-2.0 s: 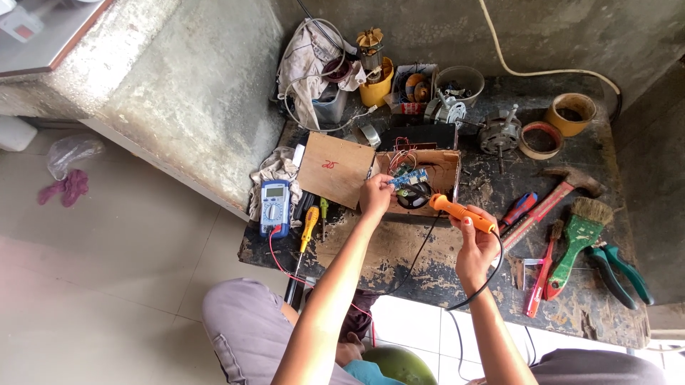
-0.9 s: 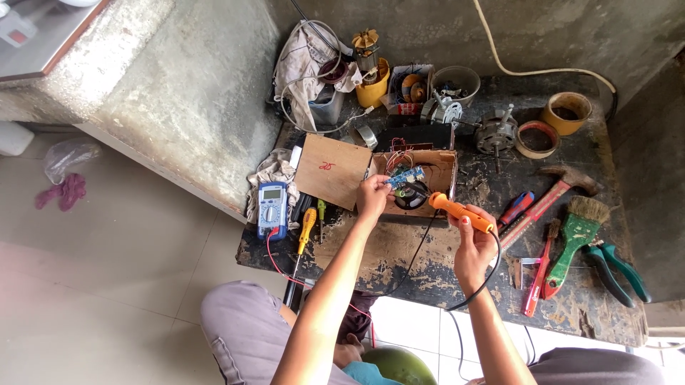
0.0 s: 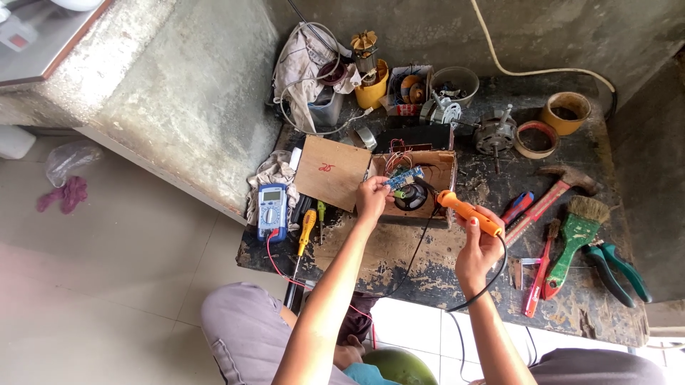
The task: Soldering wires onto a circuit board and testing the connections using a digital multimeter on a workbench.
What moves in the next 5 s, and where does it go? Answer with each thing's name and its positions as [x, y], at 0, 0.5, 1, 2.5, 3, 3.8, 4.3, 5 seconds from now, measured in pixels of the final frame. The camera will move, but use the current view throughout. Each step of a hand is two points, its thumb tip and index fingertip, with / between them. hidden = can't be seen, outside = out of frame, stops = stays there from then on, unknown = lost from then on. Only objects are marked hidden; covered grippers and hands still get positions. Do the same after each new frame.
orange soldering iron: [462, 209] [463, 208] [463, 207] [448, 210] [441, 212] [442, 213] [446, 212] [441, 214]
right hand: [475, 218]/[479, 207] [476, 217]/[480, 206] [474, 215]/[479, 204] [454, 219]/[459, 206] [449, 220]/[452, 208] [450, 222]/[455, 210] [455, 222]/[460, 210] [448, 223]/[452, 213]

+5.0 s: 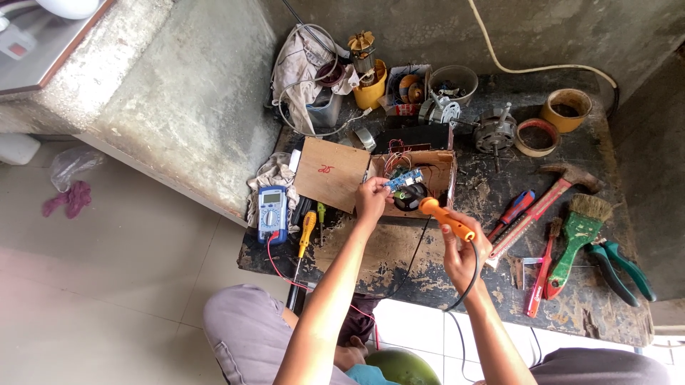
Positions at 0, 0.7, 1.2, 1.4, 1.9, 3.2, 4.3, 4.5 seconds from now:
orange soldering iron: [440, 214] [441, 215] [440, 216] [445, 214] [445, 214] [465, 224] [465, 210] [467, 210]
right hand: [447, 223]/[451, 213] [448, 223]/[453, 212] [448, 224]/[453, 214] [454, 223]/[457, 212] [453, 223]/[458, 212] [476, 233]/[481, 221] [483, 211]/[482, 203] [483, 211]/[482, 203]

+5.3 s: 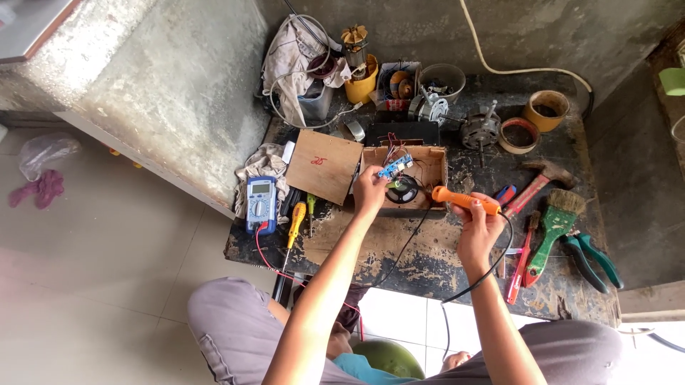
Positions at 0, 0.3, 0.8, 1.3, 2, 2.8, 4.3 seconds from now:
orange soldering iron: [457, 199] [460, 199] [466, 199] [447, 204] [473, 198] [474, 198] [468, 201]
left hand: [386, 179]/[386, 171] [385, 176]/[385, 169] [375, 179]/[375, 173] [372, 179]/[376, 176] [388, 199]/[392, 191] [380, 194]/[390, 186] [385, 188]/[383, 186]
right hand: [477, 200]/[475, 194] [480, 199]/[478, 194] [485, 201]/[483, 194] [462, 204]/[460, 198] [491, 202]/[490, 195] [490, 201]/[489, 194] [476, 203]/[476, 197]

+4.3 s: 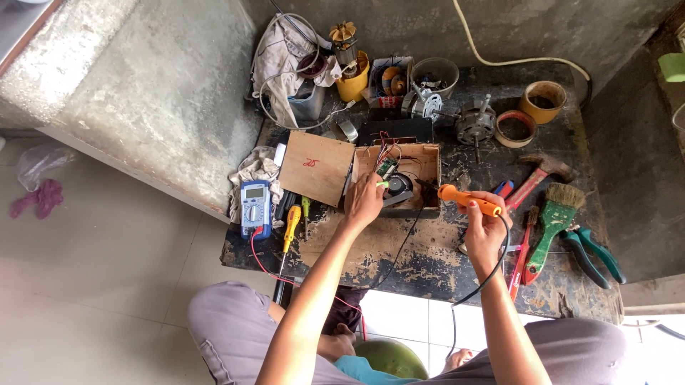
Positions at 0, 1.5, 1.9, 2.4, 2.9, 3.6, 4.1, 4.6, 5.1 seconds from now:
orange soldering iron: [463, 199] [560, 62] [551, 98] [555, 102] [560, 96] [547, 105] stops
right hand: [472, 200]/[473, 194] [556, 74]/[560, 67] [550, 123]/[558, 105] [551, 119]/[563, 106] [560, 123]/[564, 110] [611, 162]/[617, 152] [564, 309]/[564, 303] [521, 309]/[524, 299] [403, 233]/[399, 219]

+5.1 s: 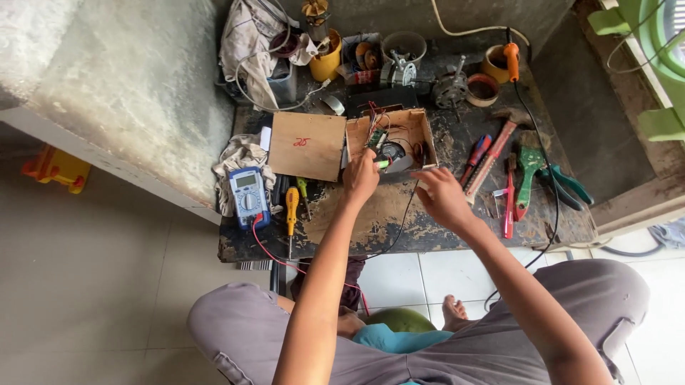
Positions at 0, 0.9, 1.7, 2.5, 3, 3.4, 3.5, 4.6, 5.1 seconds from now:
wooden speaker box with lid: [391, 145] [410, 185] [410, 189] [410, 189] [410, 189] [410, 188] [407, 183] [402, 173] [402, 173]
green cylindrical battery: [381, 165] [400, 200] [395, 175] [379, 170] [377, 169] [379, 165] [378, 159] [374, 152] [379, 153]
green circuit board: [377, 140] [396, 177] hidden [395, 182] [396, 182] [397, 184] [397, 181] [397, 160] [401, 148]
left hand: [376, 164]/[375, 159] [395, 201]/[394, 193] [394, 176]/[388, 168] [373, 169]/[374, 162] [371, 168]/[372, 163] [375, 164]/[373, 159] [374, 159]/[373, 153] [370, 148]/[373, 141] [382, 160]/[376, 146]
right hand: [416, 189]/[411, 176] [430, 223]/[428, 217] [411, 178]/[405, 176] [405, 175]/[405, 177] [411, 188]/[408, 184] [394, 194]/[395, 175] [392, 184]/[393, 164] [418, 153]/[407, 149] [412, 159]/[408, 147]

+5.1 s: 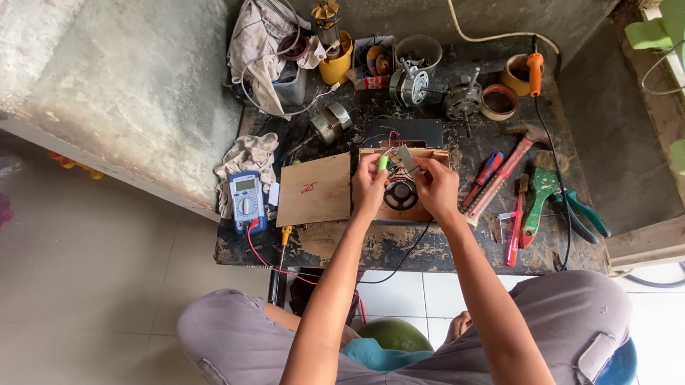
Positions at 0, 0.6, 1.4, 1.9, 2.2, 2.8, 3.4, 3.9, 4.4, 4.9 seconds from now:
blue circuit board: hidden hidden [409, 173] [410, 169] [421, 166] [405, 172] [413, 171] [422, 172] hidden hidden
green cylindrical battery: [383, 163] [395, 174] [380, 179] [377, 174] [378, 173] [379, 178] [400, 206] [411, 209] [420, 201] [420, 201]
green circuit board: [406, 159] [405, 166] [396, 167] [395, 165] [394, 167] [388, 170] stops
left hand: [385, 170]/[380, 155] [393, 179]/[395, 170] [389, 171]/[390, 164] [397, 178]/[392, 165] [393, 177]/[388, 161] [385, 183]/[376, 172] [391, 209]/[394, 208] [408, 215]/[407, 207] [396, 187]/[398, 188] [386, 160]/[386, 157]
right hand: [416, 172]/[413, 160] [418, 178]/[413, 172] [421, 173]/[416, 176] [409, 176]/[419, 158] [413, 178]/[418, 149] [415, 180]/[412, 165] [420, 180]/[419, 172] [434, 178]/[439, 179] [431, 172]/[429, 168] [397, 167]/[400, 159]

